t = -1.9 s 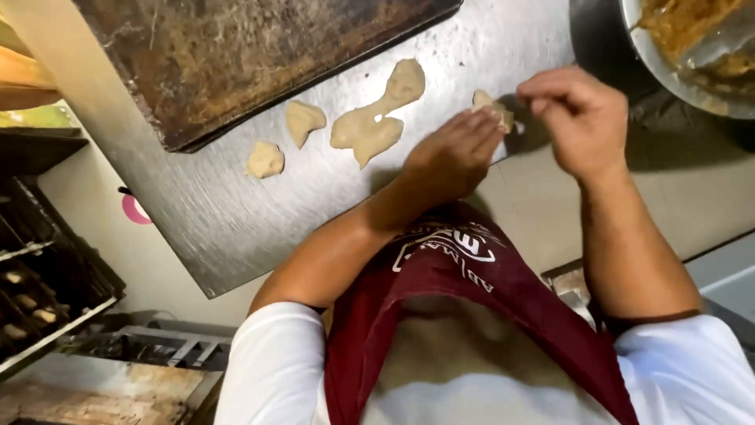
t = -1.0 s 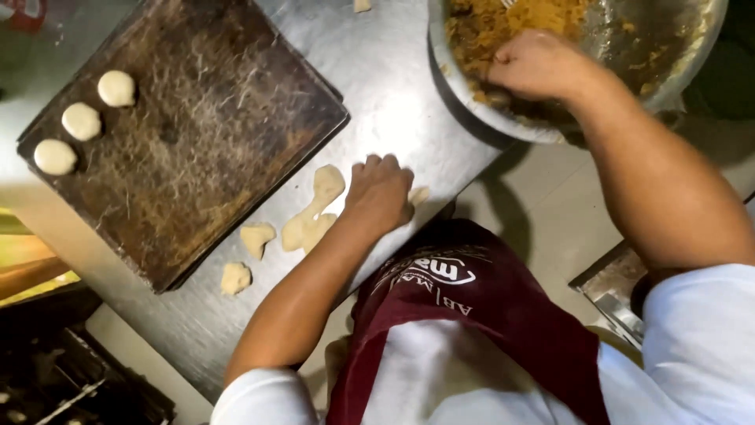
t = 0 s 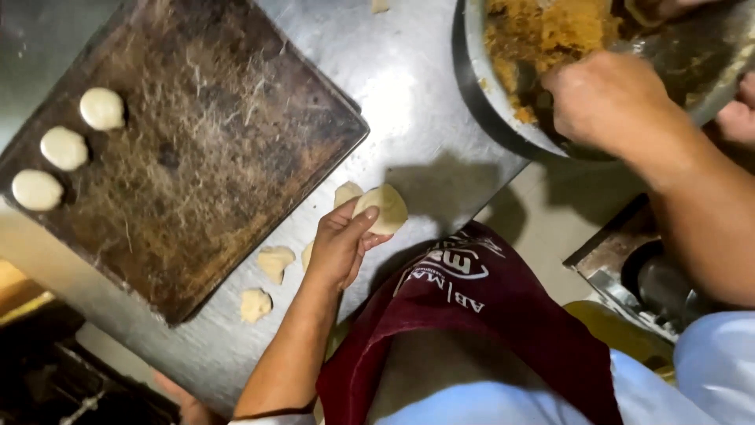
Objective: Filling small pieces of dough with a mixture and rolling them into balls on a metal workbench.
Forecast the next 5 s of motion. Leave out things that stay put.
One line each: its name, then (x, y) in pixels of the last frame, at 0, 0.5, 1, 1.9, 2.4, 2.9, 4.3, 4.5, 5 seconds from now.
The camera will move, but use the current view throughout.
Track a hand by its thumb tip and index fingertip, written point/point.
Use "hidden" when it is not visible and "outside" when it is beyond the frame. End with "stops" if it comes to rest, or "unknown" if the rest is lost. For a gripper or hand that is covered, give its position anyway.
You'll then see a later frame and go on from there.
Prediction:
dough piece: (382, 209) (423, 178) (463, 149) (488, 179) (378, 227) (434, 195) (206, 119) (119, 84) hidden
dough piece: (308, 255) (308, 255) (308, 255) (308, 255) (308, 255) (308, 255) (308, 255) (308, 255) (336, 247)
metal spoon: hidden (586, 82) (615, 85) hidden hidden hidden hidden hidden hidden
left hand: (377, 212)/(382, 198) (416, 181)/(425, 166) (464, 147)/(467, 144) (506, 219)/(492, 162) (379, 265)/(372, 212) (438, 207)/(431, 191) (216, 334)/(201, 329) (176, 358)/(168, 349) (333, 282)/(334, 279)
right hand: (584, 109)/(572, 105) (632, 107)/(614, 97) (671, 104)/(634, 95) (595, 106)/(595, 104) (410, 243)/(400, 226) (443, 196)/(443, 190) (203, 145)/(177, 122) (154, 117)/(121, 102) (351, 223)/(336, 199)

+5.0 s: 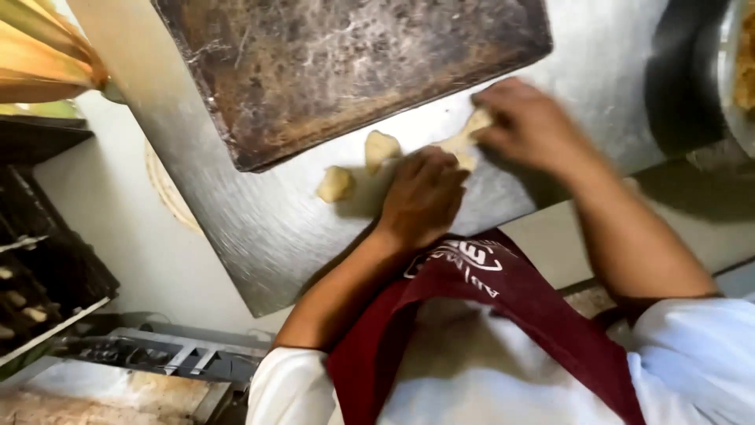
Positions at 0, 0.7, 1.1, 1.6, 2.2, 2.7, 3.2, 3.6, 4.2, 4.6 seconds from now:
dough piece: (478, 122) (553, 157) (530, 151) (559, 153) (532, 154) (584, 108) outside (731, 103) (535, 134) (540, 143)
dough piece: (458, 151) (425, 156) stops
metal spoon: hidden hidden hidden hidden outside (750, 83) outside outside outside outside
left hand: (459, 179)/(460, 176) (544, 201)/(550, 187) (541, 215)/(551, 168) (562, 156)/(567, 118) (544, 148)/(544, 139) (611, 103)/(602, 96) outside (720, 130)/(741, 74) (529, 140)/(524, 110) (544, 152)/(542, 138)
right hand: (485, 133)/(481, 101) (582, 157)/(587, 133) (577, 114)/(559, 107) outside outside outside outside outside (551, 167)/(553, 137) (557, 144)/(556, 140)

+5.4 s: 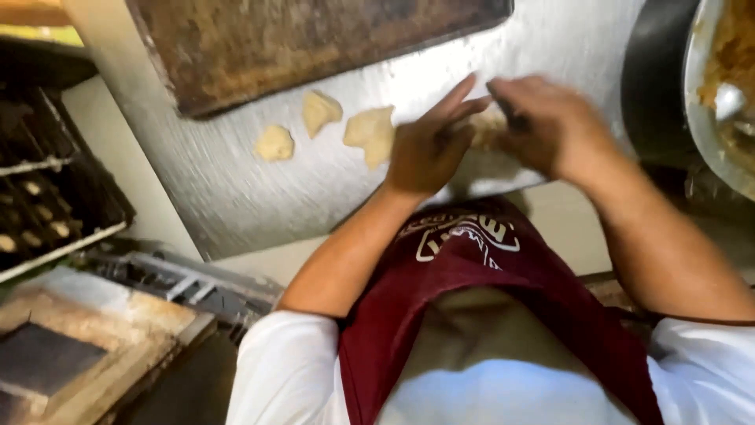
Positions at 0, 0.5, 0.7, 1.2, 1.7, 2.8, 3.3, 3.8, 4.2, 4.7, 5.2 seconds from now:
dough piece: (486, 128) outside outside hidden hidden outside stops
dough piece: (380, 148) (380, 148) (380, 148) (383, 147) (561, 232) (496, 146) (497, 152) (494, 132) (510, 121) (736, 84) (631, 105)
metal spoon: (731, 104) hidden hidden hidden hidden (730, 111) outside (697, 92) (717, 120) outside outside
left hand: (465, 127)/(466, 79) (207, 115)/(187, 92) (181, 123)/(160, 105) (321, 160)/(334, 151) (369, 178)/(386, 149) (480, 134)/(473, 122) (496, 153)/(491, 142) (501, 105)/(510, 111) (528, 117)/(526, 108) (745, 91)/outside (627, 102)/(650, 71)
right hand: (494, 135)/(491, 95) outside outside (379, 156)/(383, 134) (569, 247)/(581, 234) outside outside (747, 147)/(735, 129) outside outside outside

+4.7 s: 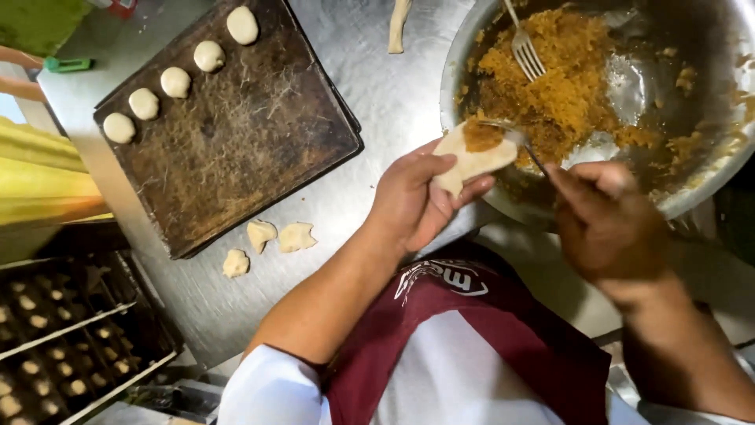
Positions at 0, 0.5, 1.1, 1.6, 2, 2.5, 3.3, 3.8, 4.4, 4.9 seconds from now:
dough piece: (474, 153) (369, 196) (274, 238) (301, 235) (339, 224) (294, 237) (286, 232) (308, 220) (367, 214) (358, 218)
left hand: (453, 164)/(472, 143) (368, 192)/(399, 165) (285, 235)/(310, 212) (300, 213)/(326, 194) (323, 213)/(342, 193) (282, 230)/(307, 201) (287, 235)/(300, 208) (324, 235)/(311, 191) (381, 216)/(363, 199) (358, 216)/(358, 205)
right hand: (562, 197)/(555, 168) (493, 186)/(498, 158) (320, 227)/(328, 224) (338, 241)/(338, 225) (390, 235)/(396, 231) (333, 262)/(342, 250) (469, 355)/(455, 339) (344, 239)/(327, 215) (388, 208)/(377, 208) (366, 217)/(353, 193)

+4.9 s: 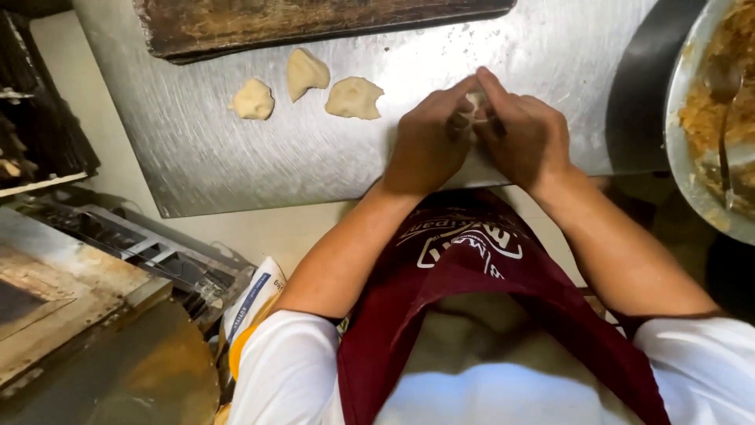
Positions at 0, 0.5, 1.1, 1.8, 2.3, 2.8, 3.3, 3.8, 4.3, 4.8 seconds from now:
dough piece: (474, 112) (474, 116) outside hidden hidden outside stops
dough piece: (354, 98) (354, 98) (354, 98) (353, 98) (433, 107) (442, 127) (431, 131) (467, 102) (728, 109) (638, 120)
metal spoon: (725, 100) (725, 100) (725, 100) (725, 100) (725, 100) (716, 109) (708, 116) (700, 122) (745, 107) (710, 122)
left hand: (468, 108)/(481, 94) (406, 106)/(390, 65) (99, 128)/(80, 106) (279, 127)/(290, 120) (437, 154)/(451, 127) (439, 126)/(443, 77) (419, 132)/(428, 120) (478, 77)/(477, 82) (722, 92)/(729, 89) (639, 151)/(662, 83)
right hand: (473, 114)/(483, 74) (475, 126)/(489, 121) outside (352, 101)/(355, 71) (443, 76)/(446, 60) (708, 136)/(702, 130) (730, 204)/(731, 207) outside outside outside

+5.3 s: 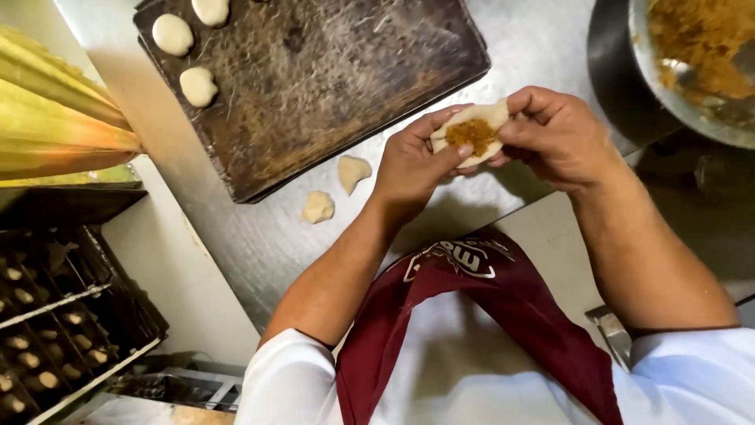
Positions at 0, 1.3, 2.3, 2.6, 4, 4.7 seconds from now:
dough piece: (472, 135) (510, 121) (337, 84) (207, 69) hidden (261, 35)
dough piece: (353, 172) (353, 172) (353, 172) (353, 172) (433, 171) (468, 169)
left hand: (469, 143)/(465, 107) (499, 134)/(505, 124) (239, 233)/(224, 217) (232, 260)/(218, 243) (469, 203)/(463, 171) (467, 173)/(460, 166)
right hand: (497, 131)/(499, 116) (510, 129)/(510, 97) (342, 91)/(330, 56) (264, 87)/(230, 69) (437, 135)/(433, 151) (737, 109)/(739, 112)

